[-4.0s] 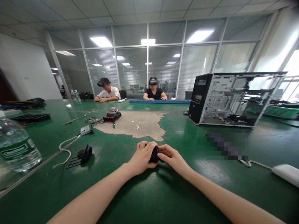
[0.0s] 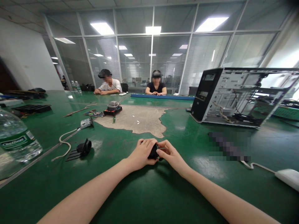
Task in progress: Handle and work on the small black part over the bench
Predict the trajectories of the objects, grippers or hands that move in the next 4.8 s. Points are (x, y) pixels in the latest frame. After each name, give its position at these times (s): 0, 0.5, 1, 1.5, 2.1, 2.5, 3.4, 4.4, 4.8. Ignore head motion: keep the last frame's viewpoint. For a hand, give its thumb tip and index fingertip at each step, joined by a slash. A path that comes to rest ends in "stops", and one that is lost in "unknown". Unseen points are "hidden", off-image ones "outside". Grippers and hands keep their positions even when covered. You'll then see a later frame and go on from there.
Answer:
right hand: (158, 150)/(158, 147) (158, 153)/(160, 149) (158, 153)/(160, 148) (157, 155)/(159, 148) (158, 157)/(160, 149) (158, 153)/(158, 147) (159, 151)/(160, 148) (159, 153)/(161, 149) (157, 156)/(160, 148)

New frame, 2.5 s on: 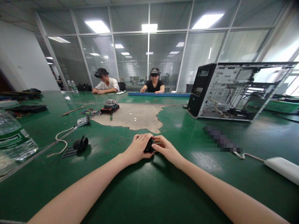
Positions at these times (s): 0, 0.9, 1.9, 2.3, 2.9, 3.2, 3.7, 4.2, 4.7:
black plastic ring nut: (152, 145) (153, 146) (152, 145) (153, 145) (152, 145) (153, 145) (153, 145) (153, 145) (159, 141)
right hand: (153, 145)/(153, 141) (154, 144)/(155, 142) (153, 146)/(155, 142) (152, 148)/(154, 141) (153, 148)/(155, 142) (153, 146)/(154, 141) (153, 145)/(153, 140) (153, 147)/(154, 143) (158, 141)/(158, 137)

